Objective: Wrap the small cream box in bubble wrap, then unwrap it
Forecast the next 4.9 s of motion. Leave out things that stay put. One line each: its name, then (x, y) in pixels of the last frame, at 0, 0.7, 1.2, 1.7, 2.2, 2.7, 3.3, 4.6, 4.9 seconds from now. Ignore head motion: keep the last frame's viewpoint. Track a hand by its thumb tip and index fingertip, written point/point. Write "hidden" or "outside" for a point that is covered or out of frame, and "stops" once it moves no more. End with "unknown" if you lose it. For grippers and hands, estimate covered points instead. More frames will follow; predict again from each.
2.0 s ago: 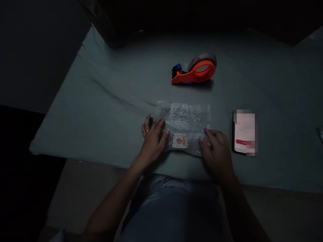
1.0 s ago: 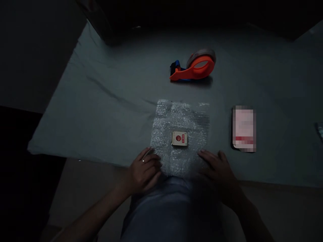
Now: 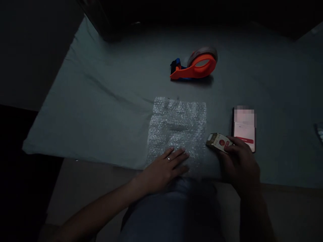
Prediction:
small cream box with red logo: (220, 143) (185, 140) (182, 139) (182, 139) (182, 139) (182, 139) (182, 140) (182, 139) (184, 144)
clear bubble wrap sheet: (177, 134) (182, 133) (183, 134) (182, 126) (184, 124) (183, 123) (183, 124) (192, 125) (194, 129)
left hand: (178, 174)/(189, 168) (184, 178)/(195, 168) (184, 175)/(193, 166) (168, 147)/(169, 148) (171, 134)/(168, 138) (166, 130)/(162, 134) (164, 135)/(157, 140) (181, 147)/(182, 146) (182, 154)/(183, 152)
right hand: (222, 151)/(225, 150) (191, 146)/(188, 146) (189, 155)/(190, 149) (202, 147)/(200, 150) (198, 138)/(199, 139) (180, 148)/(177, 137) (179, 151)/(174, 138) (208, 146)/(219, 133) (204, 147)/(212, 134)

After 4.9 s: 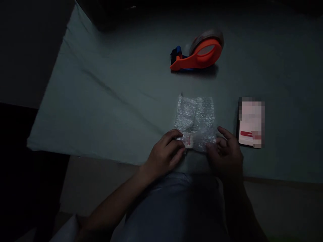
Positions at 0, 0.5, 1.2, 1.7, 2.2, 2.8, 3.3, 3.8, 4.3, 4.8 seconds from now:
clear bubble wrap sheet: (196, 124) (189, 126) (186, 133) (185, 130) (186, 129) (185, 129) (185, 128) (187, 123) (188, 137) (188, 136)
left hand: (183, 150)/(185, 148) (186, 158)/(191, 153) (177, 133)/(176, 129) (179, 116)/(175, 121) (183, 152)/(189, 149) (187, 159)/(190, 158) (187, 160)/(189, 156) (187, 129)/(188, 130) (195, 149)/(192, 129) (189, 144)/(188, 134)
right hand: (206, 143)/(216, 129) (191, 156)/(196, 140) (190, 156)/(187, 148) (189, 156)/(185, 149) (188, 158)/(183, 154) (198, 152)/(194, 141) (195, 149)/(186, 136) (191, 147)/(189, 127) (193, 148)/(188, 135) (196, 125)/(195, 118)

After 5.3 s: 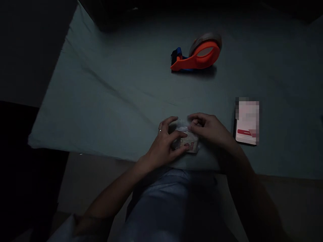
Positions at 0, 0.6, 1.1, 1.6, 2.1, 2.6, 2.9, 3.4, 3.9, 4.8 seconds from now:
small cream box with red logo: (188, 145) (187, 145) (188, 141) (187, 140) (188, 139) (188, 142) (186, 143) (188, 146) (184, 138) (181, 135)
clear bubble wrap sheet: (186, 138) (185, 142) (188, 140) (188, 139) (187, 137) (188, 139) (184, 143) (186, 141) (185, 125) (181, 123)
left hand: (188, 147)/(187, 136) (188, 148)/(182, 128) (188, 144)/(187, 131) (187, 143)/(186, 130) (166, 129)/(164, 117) (184, 149)/(180, 131) (184, 151)/(182, 132) (183, 153)/(183, 127) (181, 142)/(180, 125) (160, 137)/(167, 121)
right hand: (188, 127)/(186, 119) (196, 139)/(186, 139) (196, 147)/(186, 143) (193, 147)/(186, 137) (219, 136)/(229, 121) (196, 147)/(204, 126) (198, 144)/(189, 137) (199, 130)/(195, 131) (189, 135)/(191, 127) (201, 137)/(200, 123)

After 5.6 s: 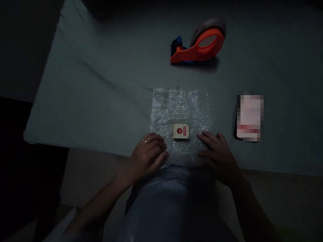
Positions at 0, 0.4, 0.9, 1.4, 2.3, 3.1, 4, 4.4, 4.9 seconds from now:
small cream box with red logo: (181, 131) (181, 131) (226, 133) (225, 130) (180, 127) (180, 127) (182, 132) stops
clear bubble wrap sheet: (180, 127) (180, 126) (176, 123) (176, 122) (178, 122) (180, 110) (180, 112) stops
left hand: (166, 155)/(167, 156) (186, 172)/(194, 165) (181, 162)/(187, 158) (183, 163)/(192, 156) (184, 162)/(192, 153) (173, 124)/(171, 128) (176, 127)/(172, 130) (161, 130)/(156, 132) (158, 130)/(153, 134)
right hand: (198, 158)/(199, 157) (194, 144)/(193, 141) (224, 142)/(230, 140) (223, 140)/(229, 137) (187, 138)/(189, 133) (203, 126)/(202, 131) (183, 146)/(179, 138) (180, 145)/(176, 132) (180, 145)/(176, 132)

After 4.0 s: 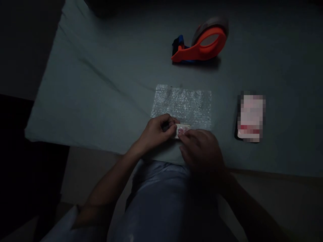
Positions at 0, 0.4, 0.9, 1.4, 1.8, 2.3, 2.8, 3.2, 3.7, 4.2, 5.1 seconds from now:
clear bubble wrap sheet: (182, 112) (183, 113) (183, 113) (182, 113) (187, 113) (194, 113) (193, 116) (192, 116) (187, 110) (184, 114) (183, 116)
left hand: (177, 126)/(173, 129) (162, 129)/(157, 131) (159, 129)/(154, 133) (161, 127)/(155, 135) (170, 128)/(165, 127) (173, 128)/(182, 121) (180, 137)/(184, 137) (182, 139)/(186, 136) (183, 141)/(187, 137) (184, 149)/(189, 139) (183, 145)/(183, 144)
right hand: (184, 145)/(180, 137) (181, 145)/(178, 131) (181, 145)/(177, 131) (181, 144)/(177, 132) (181, 143)/(177, 132) (183, 145)/(180, 131) (200, 141)/(206, 127) (202, 137)/(215, 122) (189, 134)/(189, 121) (194, 153)/(188, 129) (189, 148)/(184, 137)

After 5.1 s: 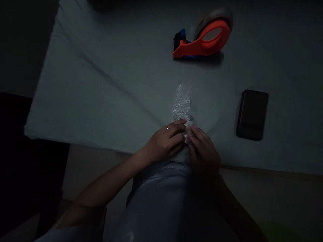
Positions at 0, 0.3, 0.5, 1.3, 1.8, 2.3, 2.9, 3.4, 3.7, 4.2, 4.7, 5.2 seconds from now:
small cream box with red logo: hidden hidden hidden (185, 133) (185, 137) (185, 139) (188, 128) (185, 128) (183, 126) (184, 128) (186, 126) (182, 124)
clear bubble wrap sheet: (184, 113) (185, 111) (185, 112) (183, 119) (183, 123) (183, 124) (187, 125) (185, 126) (183, 124) (185, 126) (187, 124) (181, 122)
left hand: (184, 142)/(184, 142) (184, 141)/(185, 140) (185, 140)/(186, 139) (175, 111)/(175, 115) (180, 114)/(173, 103) (186, 114)/(182, 105) (191, 123)/(194, 114) (187, 132)/(193, 118) (188, 131)/(191, 119) (185, 128)/(190, 120) (181, 132)/(191, 108) (173, 131)/(177, 103)
right hand: (190, 146)/(185, 134) (190, 143)/(183, 138) (190, 142)/(183, 138) (183, 137)/(181, 121) (187, 142)/(182, 127) (187, 142)/(182, 128) (185, 135)/(193, 119) (195, 120)/(190, 111) (190, 129)/(185, 131) (190, 138)/(185, 127) (198, 136)/(193, 128) (204, 136)/(205, 124)

